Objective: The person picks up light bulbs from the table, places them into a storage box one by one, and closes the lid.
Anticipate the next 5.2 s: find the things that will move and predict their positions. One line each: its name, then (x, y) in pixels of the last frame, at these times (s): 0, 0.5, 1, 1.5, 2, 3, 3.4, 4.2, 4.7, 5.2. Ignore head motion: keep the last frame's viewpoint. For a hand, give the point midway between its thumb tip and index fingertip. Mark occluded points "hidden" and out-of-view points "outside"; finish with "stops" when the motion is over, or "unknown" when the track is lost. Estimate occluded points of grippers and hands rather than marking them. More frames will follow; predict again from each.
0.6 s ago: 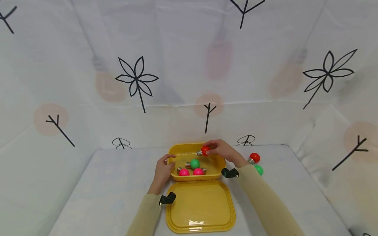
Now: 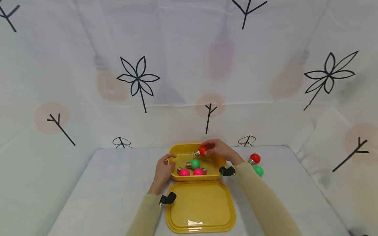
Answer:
red light bulb: (202, 151) (201, 151) (201, 152) (200, 153) (201, 153) (202, 158) (202, 161) stops
right hand: (208, 150) (208, 150) (207, 152) (207, 153) (207, 153) (207, 157) (207, 159) (206, 158) (205, 156) (207, 154)

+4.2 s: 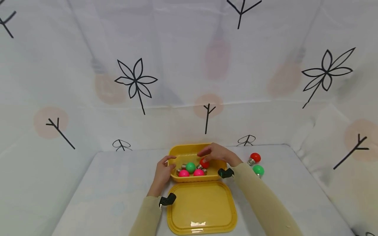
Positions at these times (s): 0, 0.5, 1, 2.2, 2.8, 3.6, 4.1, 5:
right hand: (206, 159) (205, 156) (206, 154) (214, 155) (217, 155) (224, 155) (228, 155) (239, 154)

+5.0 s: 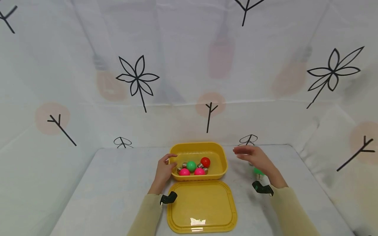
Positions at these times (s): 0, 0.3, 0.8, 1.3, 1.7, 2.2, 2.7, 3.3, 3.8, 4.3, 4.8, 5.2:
right hand: (241, 154) (245, 155) (256, 157) (265, 161) (266, 167) (267, 171) (267, 172) (268, 173) (270, 174) stops

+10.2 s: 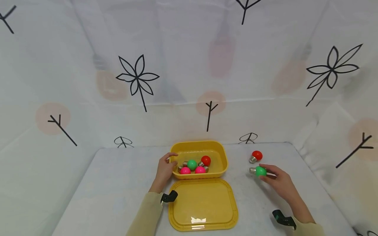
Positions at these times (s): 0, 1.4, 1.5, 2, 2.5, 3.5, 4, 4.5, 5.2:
green light bulb: (259, 171) (247, 170) (247, 170) (242, 166) (237, 163) (224, 161) (219, 158) (214, 156) (211, 154)
right hand: (265, 172) (253, 171) (252, 170) (249, 167) (243, 164) (231, 161) (225, 158) (220, 156) (217, 155)

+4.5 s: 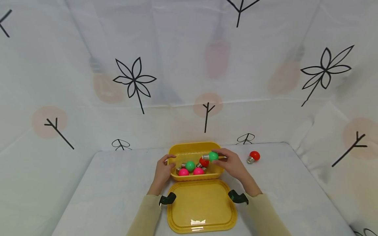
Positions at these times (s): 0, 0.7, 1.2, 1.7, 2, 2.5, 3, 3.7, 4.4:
green light bulb: (212, 157) (209, 155) (207, 153) (205, 153) (204, 152) (203, 150) (202, 150) stops
right hand: (218, 157) (215, 155) (213, 153) (211, 153) (210, 152) (209, 151) (207, 150) stops

